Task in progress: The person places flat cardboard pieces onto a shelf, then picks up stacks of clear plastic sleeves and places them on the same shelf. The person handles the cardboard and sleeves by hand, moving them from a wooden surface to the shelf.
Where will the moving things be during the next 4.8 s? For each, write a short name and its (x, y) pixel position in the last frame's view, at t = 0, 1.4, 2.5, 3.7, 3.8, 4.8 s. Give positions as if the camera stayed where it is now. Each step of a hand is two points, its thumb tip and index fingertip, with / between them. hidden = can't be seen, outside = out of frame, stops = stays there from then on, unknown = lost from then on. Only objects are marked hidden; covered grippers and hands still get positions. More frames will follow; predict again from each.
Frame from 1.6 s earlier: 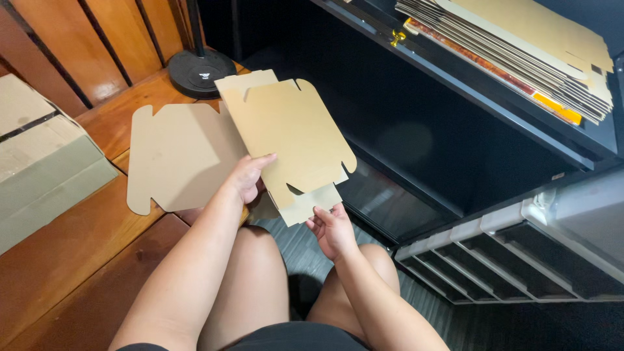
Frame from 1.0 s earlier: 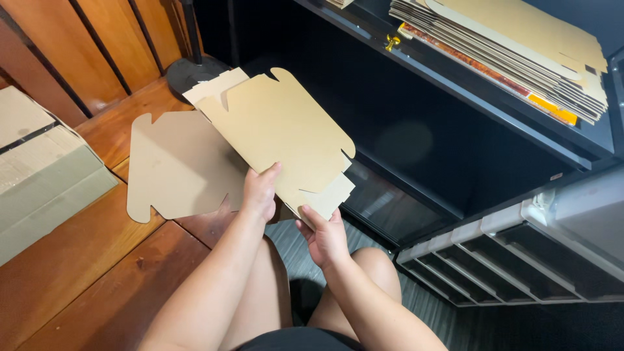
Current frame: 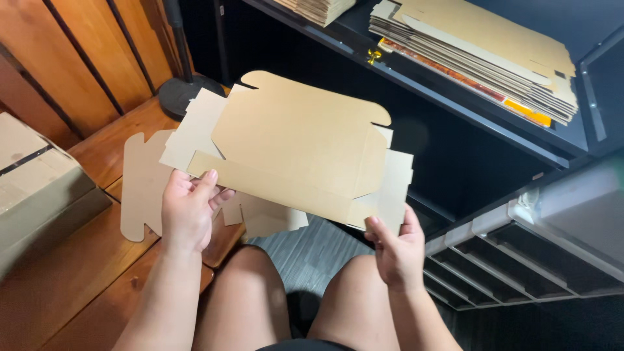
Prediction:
folded cardboard box blank: (293, 154) (515, 0) (490, 25) (501, 58) stops
flat cardboard box blank: (185, 200) (185, 200) (185, 200) (185, 200) (185, 200) (222, 178)
left hand: (211, 174)/(205, 165) outside/(401, 2) (394, 11)/(358, 9) (143, 226)/(113, 223) (144, 226)/(112, 224) (132, 224)/(119, 225)
right hand: (371, 218)/(389, 201) (578, 68)/(598, 51) (548, 80)/(578, 72) (345, 198)/(335, 191) (328, 194)/(323, 197) (312, 199)/(311, 209)

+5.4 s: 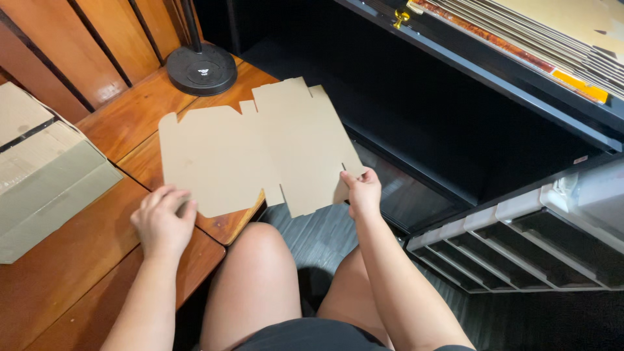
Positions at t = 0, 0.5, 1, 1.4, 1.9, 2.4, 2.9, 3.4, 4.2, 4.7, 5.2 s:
flat cardboard box blank: (261, 153) (279, 148) (250, 152) (243, 157) (251, 155) (258, 169) (268, 136) (250, 108) (255, 100) (368, 9) outside
left hand: (193, 204)/(187, 194) (216, 208)/(213, 194) (215, 204)/(212, 193) (209, 205)/(209, 195) (204, 174)/(188, 171) (231, 152)/(228, 156) (247, 141)/(232, 137) (252, 127)/(233, 136) (171, 139)/(152, 114) (238, 91)/(218, 45) outside
right hand: (343, 171)/(354, 169) (330, 163)/(340, 156) (303, 184)/(307, 174) (292, 195)/(290, 181) (312, 193)/(310, 178) (319, 196)/(318, 175) (376, 165)/(351, 166) (315, 171)/(329, 153) (318, 172)/(331, 143) (439, 126)/(467, 84) (617, 32)/outside

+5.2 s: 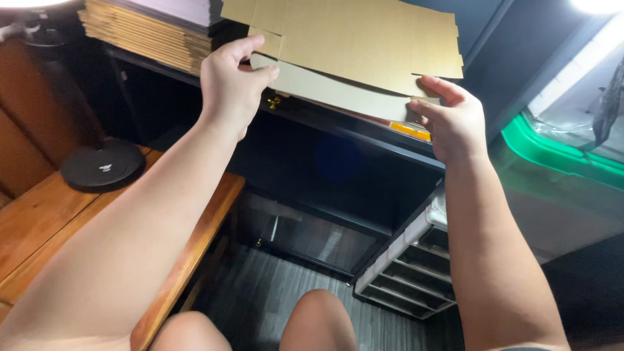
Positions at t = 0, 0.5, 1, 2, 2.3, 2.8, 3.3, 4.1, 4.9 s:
flat cardboard box blank: (346, 51) (371, 47) (364, 62) (359, 68) (357, 68) (362, 69) (361, 68) (346, 69) (346, 69)
left hand: (275, 71)/(260, 36) (300, 56)/(291, 29) (299, 66)/(293, 41) (277, 44)/(257, 44) (274, 52)/(258, 48) (277, 59)/(266, 53) (276, 57)/(266, 51) (232, 236)/(223, 224) outside
right hand: (410, 103)/(423, 79) (413, 88)/(428, 63) (410, 96)/(414, 79) (447, 89)/(445, 96) (441, 101)/(439, 105) (440, 110)/(444, 106) (445, 111)/(435, 111) (348, 223)/(344, 220) (288, 288)/(290, 281)

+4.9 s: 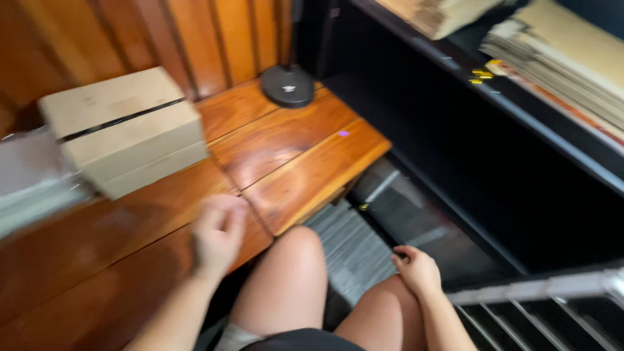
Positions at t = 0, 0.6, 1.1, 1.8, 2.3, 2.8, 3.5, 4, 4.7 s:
stack of clear plastic sleeves: (34, 180) (34, 180) outside outside outside (22, 270) (292, 241) (318, 206) (353, 133)
left hand: (235, 207)/(241, 206) outside/(21, 224) outside/(0, 194) outside/(2, 157) outside outside (283, 243)/(294, 225) (295, 172)/(309, 195) (325, 110)/(318, 121)
right hand: (392, 256)/(393, 251) (350, 236)/(347, 234) (367, 245)/(365, 242) (357, 255)/(356, 252) (354, 257)/(353, 253) (348, 232)/(345, 230) (325, 226)/(301, 229) (335, 202)/(321, 208) (357, 131)/(349, 135)

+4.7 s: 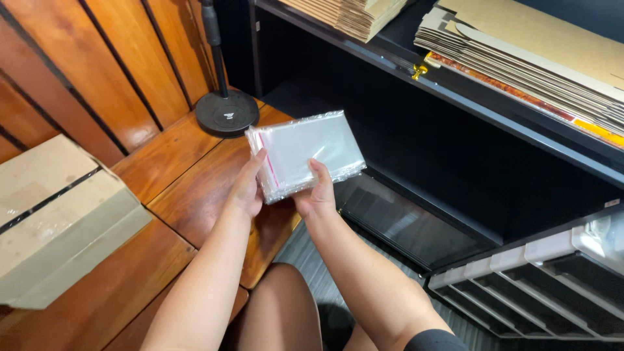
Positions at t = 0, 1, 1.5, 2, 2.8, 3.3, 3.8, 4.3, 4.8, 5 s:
stack of clear plastic sleeves: (307, 154) (298, 162) (303, 170) (302, 172) (305, 173) (299, 175) (304, 176) (307, 167) (302, 166) (300, 165)
left hand: (270, 141)/(268, 148) (283, 188)/(268, 165) (284, 197)/(274, 175) (284, 203)/(274, 177) (278, 208)/(272, 178) (271, 202)/(266, 175) (269, 206)/(263, 184) (274, 198)/(274, 183) (274, 193)/(274, 177) (271, 195)/(272, 178)
right hand: (310, 152)/(303, 154) (301, 154)/(305, 172) (369, 241)/(380, 235) (410, 283)/(414, 288) (390, 282)/(382, 278) unknown

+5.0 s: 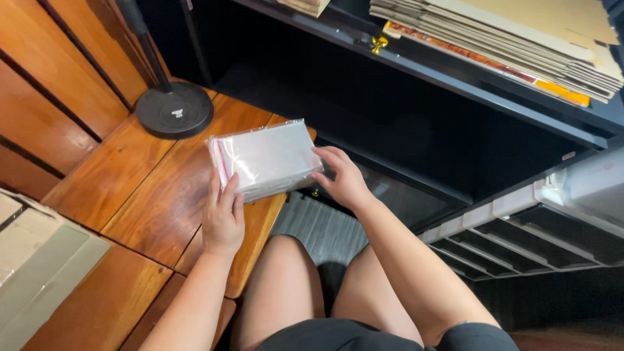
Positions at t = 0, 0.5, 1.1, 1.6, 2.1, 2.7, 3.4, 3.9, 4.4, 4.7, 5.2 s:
stack of clear plastic sleeves: (265, 159) (272, 177) (374, 195) (374, 195) (374, 195) (374, 195) (374, 195) (374, 195) (374, 195) (374, 195) (307, 185)
thin pack of clear plastic sleeves: hidden (263, 156) (284, 178) (383, 118) outside outside (505, 13) (506, 13) (516, 17) stops
left hand: (239, 194)/(237, 176) (241, 196)/(236, 179) (253, 210)/(247, 193) (332, 157)/(324, 131) outside outside (439, 18)/(445, 1) (446, 37)/outside (307, 146)/(303, 130) (258, 191)/(250, 175) (250, 198)/(241, 181)
right hand: (312, 175)/(314, 150) (311, 180)/(308, 158) (329, 193)/(329, 176) (438, 153)/(449, 134) (600, 27)/outside (567, 25)/(587, 3) (553, 50)/(552, 41) (559, 50)/(557, 38) (480, 100)/(488, 88) (375, 143)/(375, 132) (312, 180)/(313, 161)

